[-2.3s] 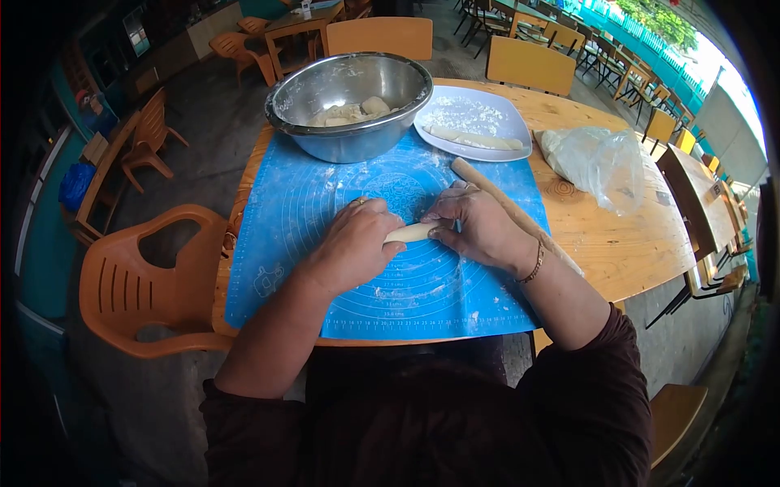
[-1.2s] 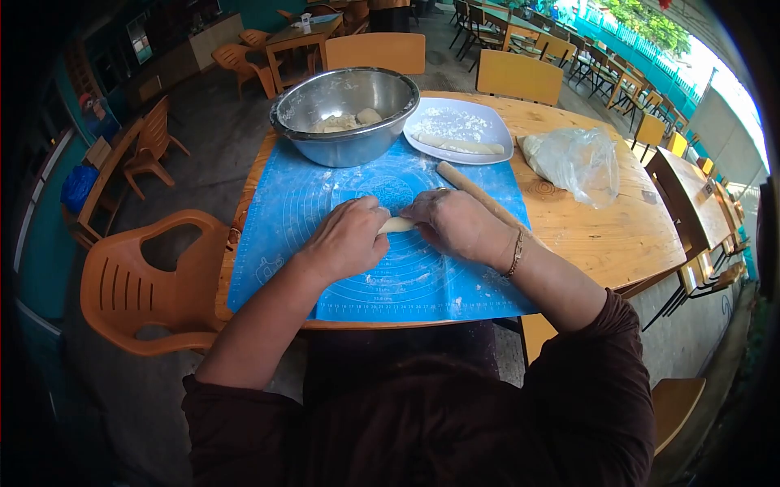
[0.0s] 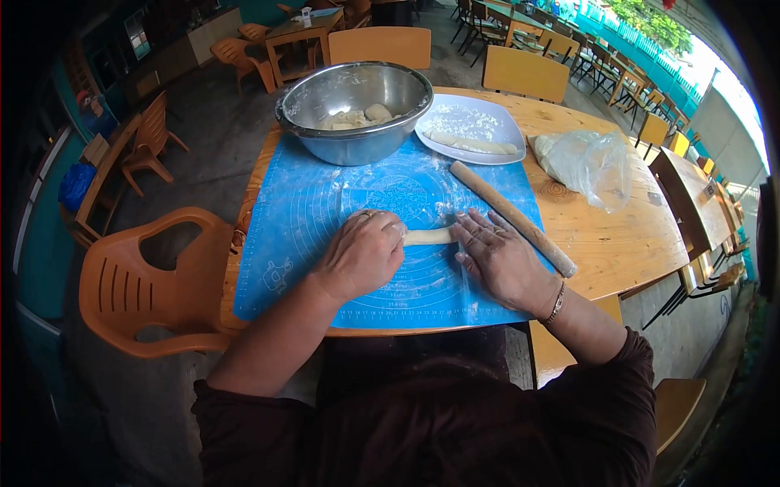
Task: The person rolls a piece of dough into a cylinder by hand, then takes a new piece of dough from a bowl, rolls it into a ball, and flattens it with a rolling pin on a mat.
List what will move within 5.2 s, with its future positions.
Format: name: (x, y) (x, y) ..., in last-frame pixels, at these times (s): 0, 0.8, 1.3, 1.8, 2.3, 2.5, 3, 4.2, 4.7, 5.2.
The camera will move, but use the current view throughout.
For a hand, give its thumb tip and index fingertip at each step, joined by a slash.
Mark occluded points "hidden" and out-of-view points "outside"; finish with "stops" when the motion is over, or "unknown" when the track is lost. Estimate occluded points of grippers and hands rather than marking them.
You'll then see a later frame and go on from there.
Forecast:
cylinder of pale dough: (423, 237) (421, 240) (417, 241) (411, 243) (388, 245) (392, 244) (395, 244) (417, 243) (411, 238) (413, 236)
left hand: (403, 238)/(403, 231) (420, 246)/(415, 234) (408, 254)/(410, 235) (406, 252)/(403, 237) (371, 257)/(371, 240) (377, 252)/(376, 232) (395, 248)/(396, 223) (406, 255)/(410, 238) (385, 243)/(383, 231) (401, 245)/(403, 232)
right hand: (461, 258)/(456, 223) (435, 236)/(430, 221) (451, 252)/(444, 235) (437, 251)/(439, 238) (410, 255)/(392, 236) (414, 247)/(404, 235) (418, 250)/(414, 235) (445, 250)/(443, 239) (453, 241)/(451, 228) (445, 236)/(441, 229)

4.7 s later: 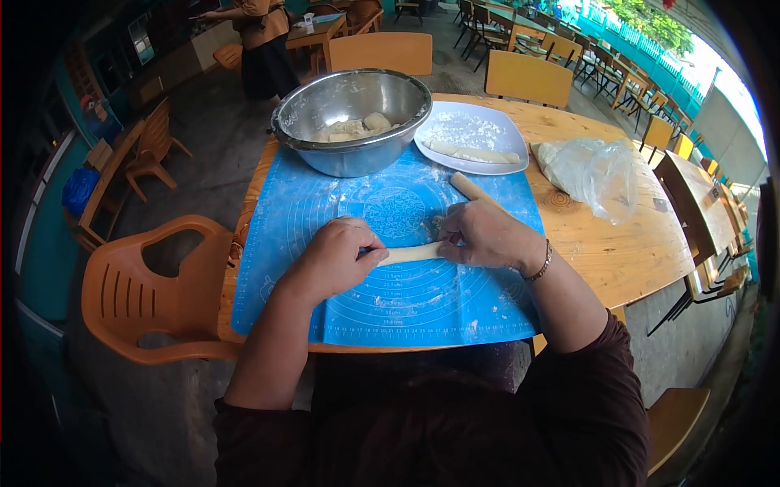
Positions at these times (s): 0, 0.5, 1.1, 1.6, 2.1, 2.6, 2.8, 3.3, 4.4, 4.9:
cylinder of pale dough: (408, 253) (411, 250) (410, 249) (405, 249) (404, 248) (384, 252) (380, 254) (386, 250) (390, 253) (395, 254)
left hand: (381, 258)/(380, 246) (399, 261)/(400, 247) (387, 260)/(387, 246) (386, 263)/(384, 252) (389, 266)/(386, 256) (362, 265)/(362, 248) (370, 263)/(370, 244) (369, 261)/(371, 252) (373, 268)/(376, 247) (379, 268)/(382, 248)
right hand: (452, 255)/(451, 242) (444, 251)/(440, 244) (445, 246)/(446, 240) (434, 253)/(431, 246) (428, 255)/(432, 251) (396, 265)/(385, 244) (395, 262)/(389, 249) (399, 256)/(393, 244) (408, 259)/(399, 247) (419, 261)/(415, 249)

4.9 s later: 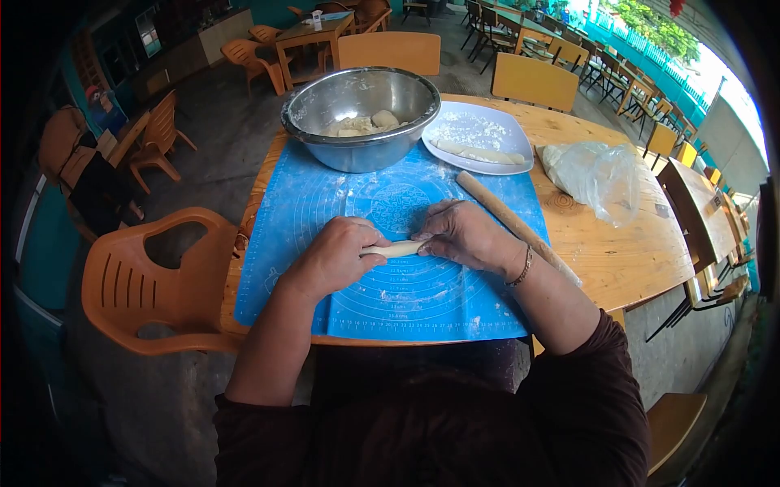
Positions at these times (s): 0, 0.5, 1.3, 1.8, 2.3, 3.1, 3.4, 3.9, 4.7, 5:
cylinder of pale dough: (401, 248) (409, 248) (427, 245) (423, 244) (416, 244) (412, 244) (412, 244) (408, 236) stops
left hand: (385, 262)/(389, 243) (406, 259)/(412, 239) (420, 257)/(424, 239) (423, 250)/(426, 232) (396, 256)/(395, 236) (399, 258)/(401, 239) (402, 258)/(406, 240) (373, 241)/(374, 220) (378, 248)/(378, 232) (390, 246)/(394, 226)
right hand: (424, 256)/(420, 244) (440, 257)/(438, 241) (454, 251)/(446, 231) (449, 250)/(443, 234) (448, 246)/(440, 226) (449, 249)/(444, 236) (436, 250)/(431, 238) (440, 225)/(438, 219) (436, 239)/(432, 233) (435, 240)/(428, 226)

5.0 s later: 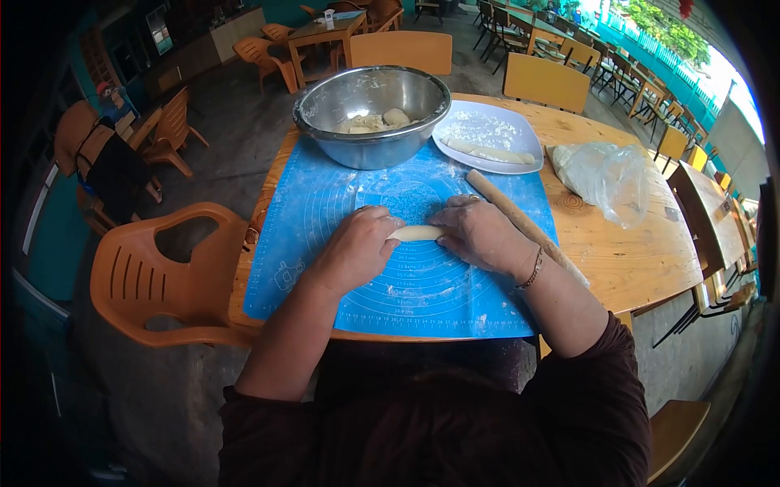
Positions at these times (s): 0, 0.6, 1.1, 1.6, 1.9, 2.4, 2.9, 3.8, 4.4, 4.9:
cylinder of pale dough: (414, 233) (415, 236) (416, 236) (413, 237) (410, 236) (412, 232) (411, 229) (432, 230) (429, 234) (437, 223)
left hand: (399, 242)/(403, 222) (414, 247)/(414, 236) (406, 247)/(412, 230) (390, 244)/(393, 229) (388, 243)/(392, 230) (400, 238)/(403, 212) (407, 234)/(404, 202) (456, 259)/(420, 200) (440, 263)/(407, 197) (457, 271)/(428, 206)
right hand: (443, 238)/(437, 223) (427, 237)/(421, 227) (453, 244)/(445, 227) (450, 232)/(440, 222) (438, 243)/(422, 230) (443, 238)/(432, 226) (425, 236)/(415, 205) (433, 246)/(439, 199) (449, 233)/(458, 194) (438, 255)/(448, 204)

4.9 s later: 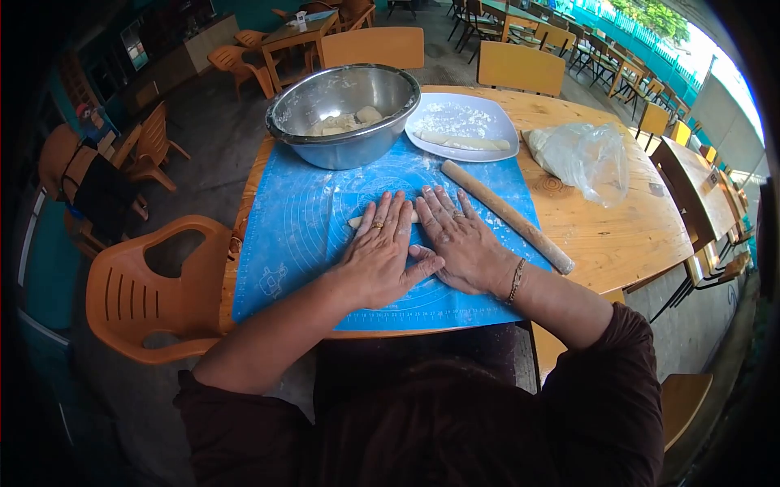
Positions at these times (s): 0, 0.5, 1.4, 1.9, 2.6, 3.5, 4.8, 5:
cylinder of pale dough: (413, 217) (412, 223) (411, 246) (410, 260) (407, 261) (395, 234) (398, 272) (397, 276)
left hand: (437, 263)/(404, 201) (432, 286)/(404, 216) (422, 227)/(395, 196) (432, 310)/(395, 237) (411, 317)/(393, 256) (375, 245)/(377, 229) (406, 340)/(385, 274) (379, 288)/(371, 250)
right hand: (417, 248)/(423, 197) (418, 261)/(421, 210) (415, 243)/(415, 204) (420, 293)/(421, 239) (430, 298)/(425, 258) (425, 242)/(408, 222) (429, 321)/(417, 287) (443, 282)/(430, 260)

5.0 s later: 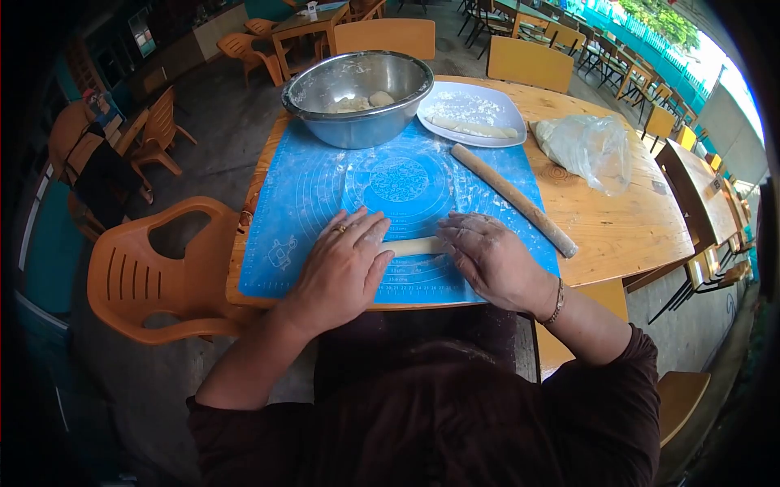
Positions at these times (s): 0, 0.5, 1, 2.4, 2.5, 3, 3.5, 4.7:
cylinder of pale dough: (408, 247) (407, 251) (407, 217) (413, 265) (416, 262) (476, 159) (477, 112) (478, 116)
left hand: (391, 258)/(384, 221) (383, 263)/(381, 248) (382, 220)/(380, 203) (384, 275)/(380, 260) (387, 271)/(384, 255) (454, 163)/(451, 150) (450, 107)/(454, 105) (448, 122)/(454, 120)
right hand: (452, 255)/(441, 233) (442, 254)/(430, 236) (453, 215)/(435, 194) (451, 277)/(447, 257) (453, 270)/(452, 254) (507, 167)/(504, 165) (496, 115)/(494, 110) (518, 113)/(507, 112)

